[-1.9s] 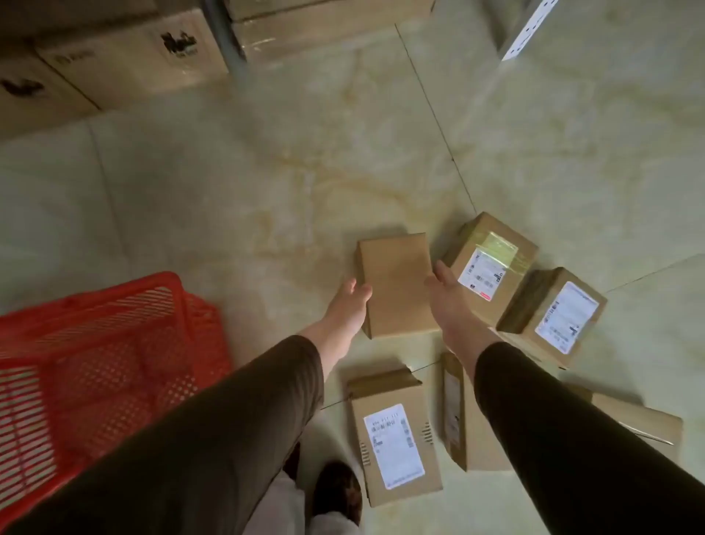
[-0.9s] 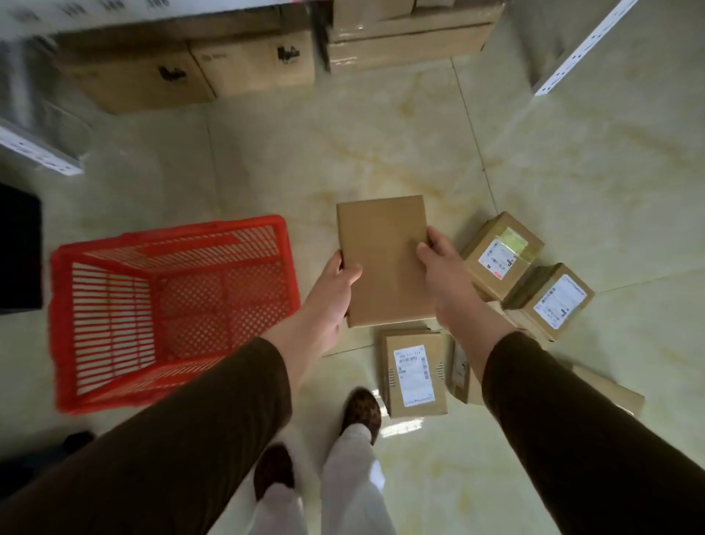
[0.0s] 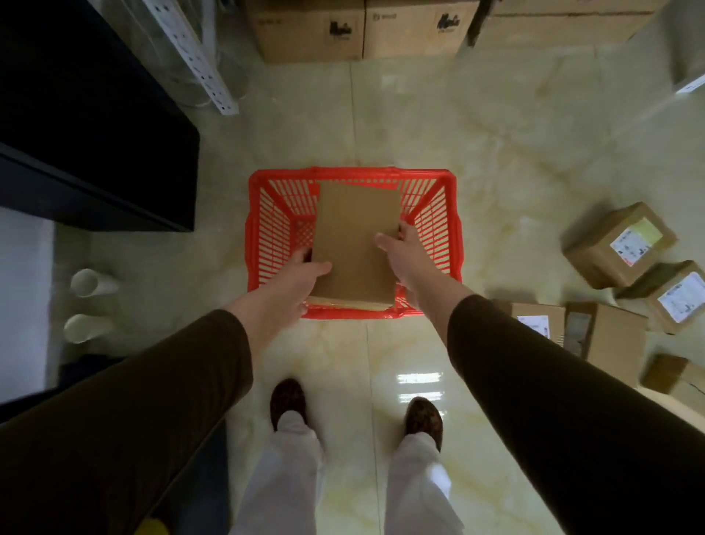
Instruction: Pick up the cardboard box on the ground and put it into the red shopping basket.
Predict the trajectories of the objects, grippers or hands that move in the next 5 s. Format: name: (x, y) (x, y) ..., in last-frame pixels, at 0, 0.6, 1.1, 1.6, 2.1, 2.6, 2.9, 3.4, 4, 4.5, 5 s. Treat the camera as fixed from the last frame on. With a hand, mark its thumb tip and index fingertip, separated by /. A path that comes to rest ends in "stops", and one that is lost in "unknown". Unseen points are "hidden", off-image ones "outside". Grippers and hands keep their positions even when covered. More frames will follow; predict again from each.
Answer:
plain brown cardboard box: (355, 245) (329, 235) (328, 243) (313, 245) (309, 245) (315, 245) stops
cardboard box with white label and printed stripes: (533, 322) (533, 322) (533, 322) (533, 322) (533, 322) (533, 322) (533, 322) (533, 322) (533, 322) (533, 322) (545, 335)
left hand: (332, 266)/(323, 248) (305, 224)/(300, 215) (315, 221)/(305, 201) (312, 230)/(310, 205) (289, 233)/(300, 200) (311, 251)/(309, 214) (355, 293)/(355, 261) (480, 370)/(473, 334) (557, 342)/(537, 314) (542, 341)/(512, 321) (539, 343)/(523, 326)
right hand: (377, 235)/(390, 224) (358, 222)/(377, 222) (357, 233)/(359, 253) (336, 250)/(345, 263) (329, 265)/(334, 274) (374, 264)/(382, 256) (440, 311)/(446, 299) (572, 384)/(564, 363) (613, 338)/(600, 326) (587, 332)/(581, 320) (566, 329)/(561, 317)

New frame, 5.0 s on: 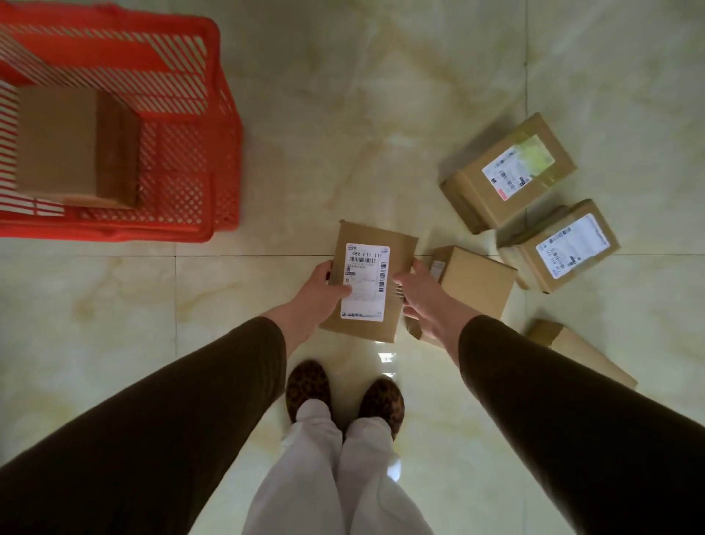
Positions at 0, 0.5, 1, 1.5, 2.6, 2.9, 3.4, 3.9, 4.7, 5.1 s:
cardboard box with white label and printed stripes: (368, 281) (276, 207) (45, 173) (10, 117) (156, 139) (161, 151) (140, 144) (141, 133) stops
left hand: (348, 290)/(341, 268) (219, 242)/(203, 201) outside outside (95, 93)/(104, 76) (110, 104)/(131, 85) (78, 107)/(98, 85) (72, 104)/(99, 94) (457, 323)/(455, 306) (599, 361)/(578, 340)
right hand: (391, 275)/(400, 260) (313, 174)/(339, 173) outside/(112, 104) (18, 118)/(81, 126) (149, 166)/(134, 167) (146, 171)/(135, 177) (117, 156)/(117, 172) (146, 138)/(208, 161) (539, 396)/(542, 390) (671, 431)/(652, 420)

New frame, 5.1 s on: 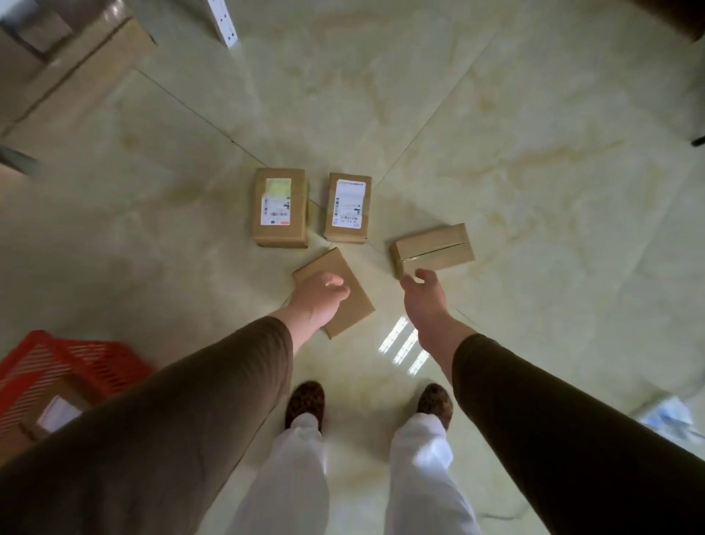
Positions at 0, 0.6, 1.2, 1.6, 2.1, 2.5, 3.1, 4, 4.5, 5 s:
narrow cardboard box with taped seam: (434, 249) (434, 249) (435, 249) (408, 242) (268, 331) (139, 395) (2, 480) (62, 409) (99, 389) (101, 390)
left hand: (346, 287)/(344, 280) (433, 254)/(413, 252) (420, 249)/(401, 253) (383, 257)/(359, 257) (225, 370)/(210, 359) (93, 447)/(68, 432) outside (43, 395)/(24, 368) (88, 383)/(67, 357) (61, 408)/(39, 385)
right hand: (409, 276)/(416, 272) (483, 231)/(485, 227) (463, 236)/(466, 236) (452, 222)/(442, 219) (305, 298)/(303, 288) (172, 362)/(184, 344) (57, 478)/(73, 454) (79, 428)/(104, 421) (121, 406)/(123, 409) (85, 418)/(97, 415)

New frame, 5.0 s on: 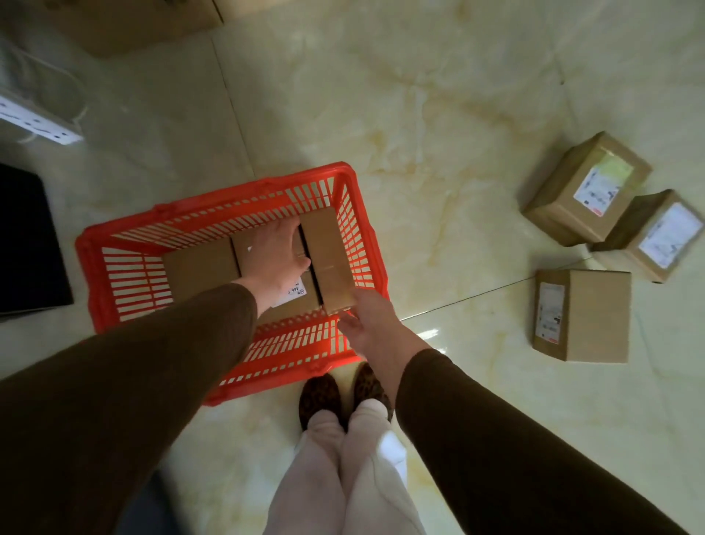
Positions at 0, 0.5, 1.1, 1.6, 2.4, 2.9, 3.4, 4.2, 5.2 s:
cardboard box with white side label: (585, 315) (585, 315) (585, 315) (585, 315) (594, 318) (645, 304) (549, 350) (257, 359) (188, 308)
left hand: (309, 258)/(297, 218) (429, 312)/(416, 270) (633, 364)/(605, 323) (669, 324)/(625, 295) (595, 316)/(560, 302) (636, 309)/(601, 286) (532, 381)/(480, 339) (227, 401)/(190, 362) (151, 291)/(115, 258)
right hand: (344, 290)/(343, 291) (516, 336)/(517, 333) (699, 398)/(682, 388) outside/(704, 335) (638, 316)/(622, 314) (700, 307)/(675, 287) (611, 330)/(590, 305) (284, 336)/(299, 328) (226, 318)/(263, 307)

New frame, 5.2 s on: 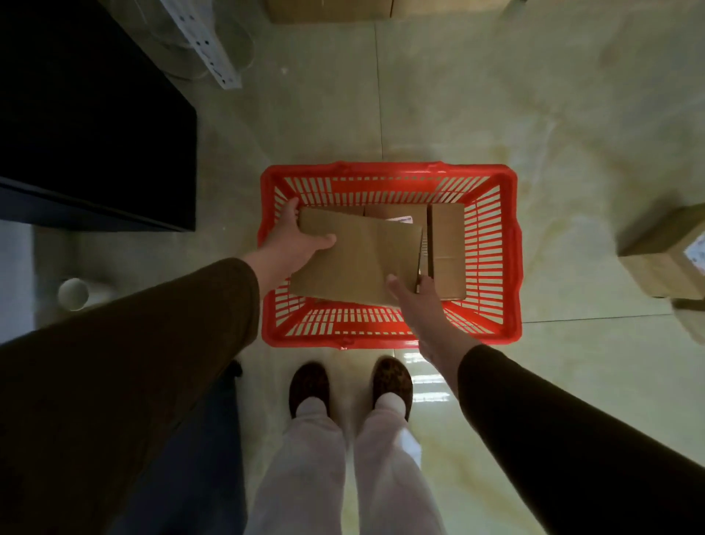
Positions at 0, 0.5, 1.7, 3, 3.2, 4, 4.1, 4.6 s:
cardboard box with white side label: (356, 257) (346, 256) (327, 250) (318, 251) stops
left hand: (335, 234)/(299, 200) (326, 234)/(323, 198) (319, 229)/(314, 188) (624, 370)/(611, 311) (698, 389)/(686, 328) outside outside outside
right hand: (388, 273)/(406, 274) (355, 285)/(395, 275) (349, 298)/(365, 295) outside outside outside outside outside

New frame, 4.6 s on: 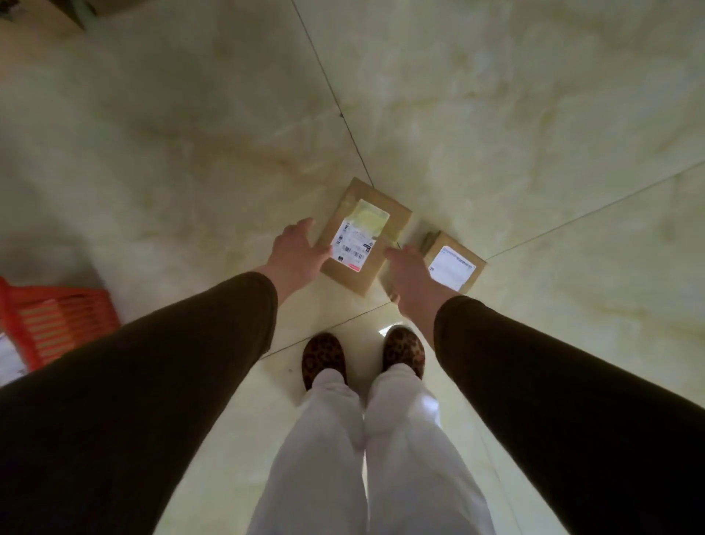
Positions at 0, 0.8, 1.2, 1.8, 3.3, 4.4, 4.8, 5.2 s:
cardboard box with yellow-taped label: (361, 235) (319, 204) (178, 250) outside outside outside stops
left hand: (329, 246)/(309, 220) (280, 230)/(269, 216) (103, 320)/(87, 294) outside outside outside outside outside/(65, 483)
right hand: (386, 254)/(400, 248) (345, 217)/(355, 187) (189, 271)/(195, 239) outside outside outside outside outside/(180, 523)

